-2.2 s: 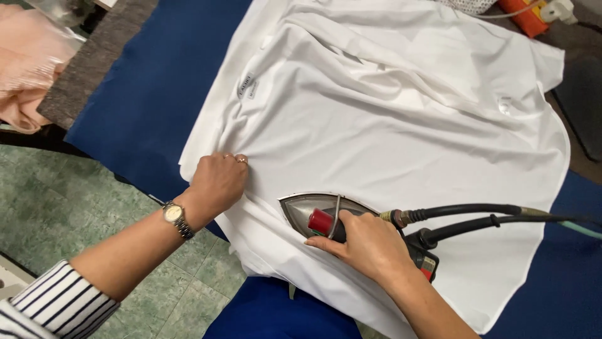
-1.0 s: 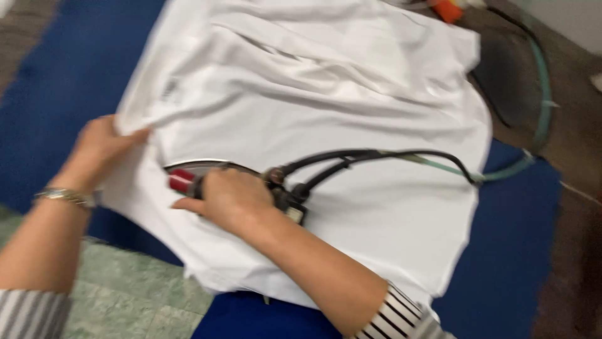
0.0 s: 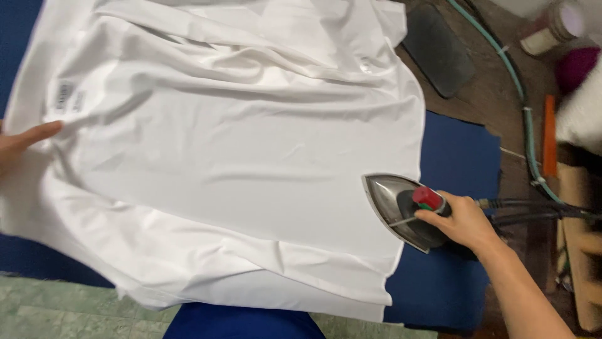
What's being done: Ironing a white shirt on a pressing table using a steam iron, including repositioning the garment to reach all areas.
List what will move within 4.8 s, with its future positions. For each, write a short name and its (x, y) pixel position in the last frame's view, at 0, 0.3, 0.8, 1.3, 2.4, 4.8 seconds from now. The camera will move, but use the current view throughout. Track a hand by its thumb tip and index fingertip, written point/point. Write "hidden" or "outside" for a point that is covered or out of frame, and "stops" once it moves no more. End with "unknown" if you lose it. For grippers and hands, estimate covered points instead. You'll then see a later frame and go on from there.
white shirt: (226, 146) (264, 145) (265, 133) (256, 124) (264, 126) (222, 141)
steam iron: (419, 215) (372, 206) (242, 182) (137, 161) (132, 146) (419, 183)
left hand: (58, 127)/(38, 126) (80, 128)/(43, 132) (73, 136)/(36, 131) (44, 167)/(26, 137) (61, 67)/(49, 68) (56, 120)/(55, 138)
right hand: (416, 214)/(419, 204) (371, 213)/(380, 203) (217, 188)/(249, 179) (88, 163)/(135, 151) (95, 148)/(139, 128) (412, 171)/(431, 183)

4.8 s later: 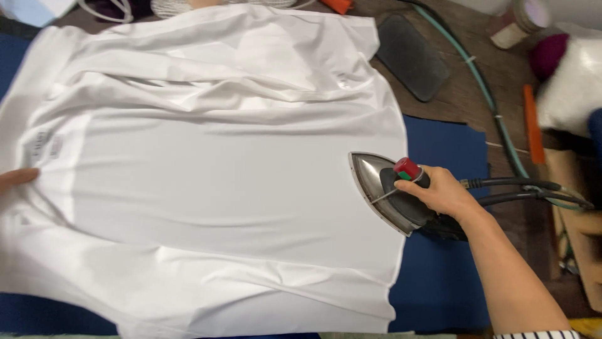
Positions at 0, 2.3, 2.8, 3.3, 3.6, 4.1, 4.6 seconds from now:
white shirt: (212, 169) hidden (225, 175) (238, 207) (247, 205) (265, 197) (262, 198)
steam iron: (404, 196) (461, 188) stops
right hand: (396, 184)/(416, 194) (412, 225)/(420, 230) (410, 272)/(409, 267) (413, 226)/(411, 227) (380, 132)/(390, 126) (411, 116)/(418, 115) (398, 118)/(400, 119)

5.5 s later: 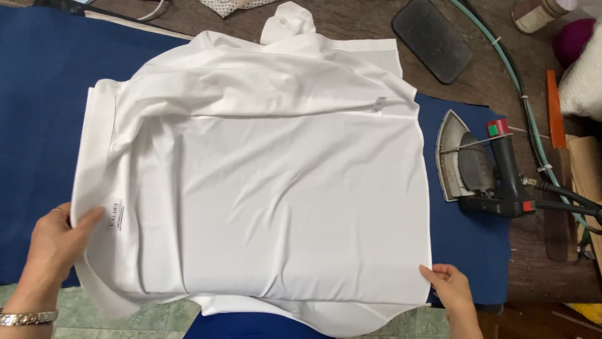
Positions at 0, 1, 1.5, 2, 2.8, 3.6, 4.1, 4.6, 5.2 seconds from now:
white shirt: (259, 184) (258, 178) (251, 180) (255, 182) (253, 178) (253, 176) (251, 178) (252, 178) (256, 169)
steam iron: (480, 168) (480, 168) (480, 168) (480, 168) (482, 170) (421, 208) (387, 209) (281, 201) (147, 184)
left hand: (98, 213)/(92, 217) (57, 219)/(24, 197) (163, 156)/(155, 136) (159, 134)/(149, 138) (171, 146)/(160, 128) (159, 161)/(139, 157) (137, 166)/(123, 172) (139, 165)/(128, 172) (32, 145)/(47, 129)
right hand: (422, 265)/(430, 270) (429, 273)/(435, 280) (410, 125)/(423, 118) (416, 125)/(421, 123) (484, 137)/(488, 152) (418, 209)/(422, 204) (381, 216)/(397, 210) (253, 214)/(293, 203) (78, 202)/(135, 188)

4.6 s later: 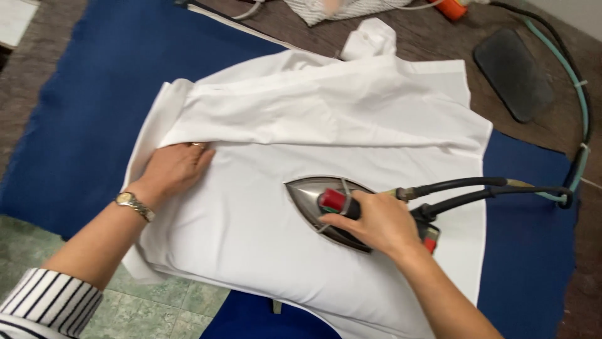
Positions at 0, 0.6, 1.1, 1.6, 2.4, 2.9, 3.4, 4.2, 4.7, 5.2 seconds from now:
white shirt: (315, 184) (321, 176) (321, 176) (347, 181) (386, 182) (340, 181) (336, 188) (333, 184) (323, 187) (322, 191)
steam iron: (350, 214) (226, 174) (325, 183) (414, 195) (450, 192) (505, 206) (468, 189) (386, 153) (415, 173) (351, 165)
left hand: (212, 153)/(199, 157) (135, 121)/(150, 109) (256, 97)/(258, 91) (446, 141)/(468, 130) (457, 120)/(463, 111) (302, 138)/(302, 121) (308, 133)/(304, 126) (310, 119)/(307, 112) (303, 129)/(300, 126) (255, 136)/(253, 133)
right hand: (319, 221)/(356, 218) (170, 181)/(213, 175) (297, 180)/(324, 174) (398, 182)/(418, 180) (448, 177)/(459, 183) (504, 188)/(513, 200) (459, 177)/(480, 189) (363, 136)/(397, 146) (397, 169)/(426, 176) (326, 158)/(361, 159)

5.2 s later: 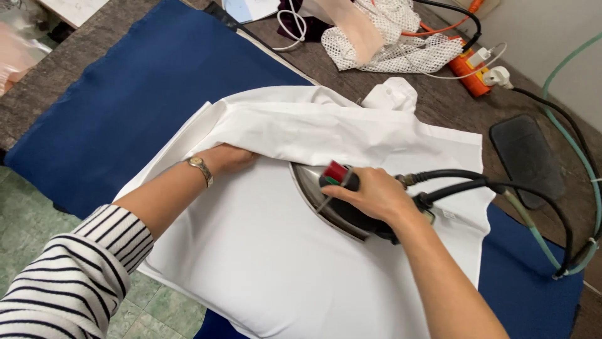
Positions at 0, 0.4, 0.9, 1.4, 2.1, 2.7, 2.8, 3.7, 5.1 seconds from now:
white shirt: (310, 217) (294, 219) (290, 212) (300, 211) (334, 214) (358, 206) (368, 213) (322, 218) (311, 210)
steam iron: (346, 200) (297, 181) (264, 168) (246, 164) (331, 215) (361, 259) (365, 261) outside (264, 211)
left hand: (263, 149)/(262, 147) (228, 145)/(226, 144) (157, 166)/(149, 155) (158, 169)/(157, 172) (348, 123)/(345, 114) (460, 193)/(464, 201) (464, 189)/(470, 197) (169, 179)/(166, 162) (173, 169)/(146, 140)
right hand: (322, 185)/(356, 196) (268, 162)/(304, 173) (229, 144)/(266, 154) (202, 137)/(248, 142) (295, 194)/(321, 209) (330, 248)/(327, 256) (336, 244)/(330, 251) (549, 325)/outside (224, 208)/(264, 211)

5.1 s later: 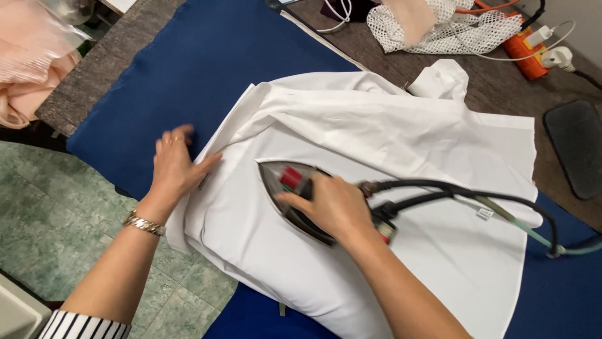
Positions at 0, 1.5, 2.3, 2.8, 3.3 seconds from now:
white shirt: (353, 198) (337, 197) (347, 200) (334, 201) hidden
steam iron: (315, 201) outside (350, 228) (468, 277) (583, 313)
left hand: (218, 157)/(191, 128) (214, 144)/(187, 130) (220, 158)/(193, 130) (212, 157)/(187, 127) unknown
right hand: (278, 197)/(314, 200) (582, 322)/outside (312, 234)/(358, 235) (455, 263)/(470, 275) outside

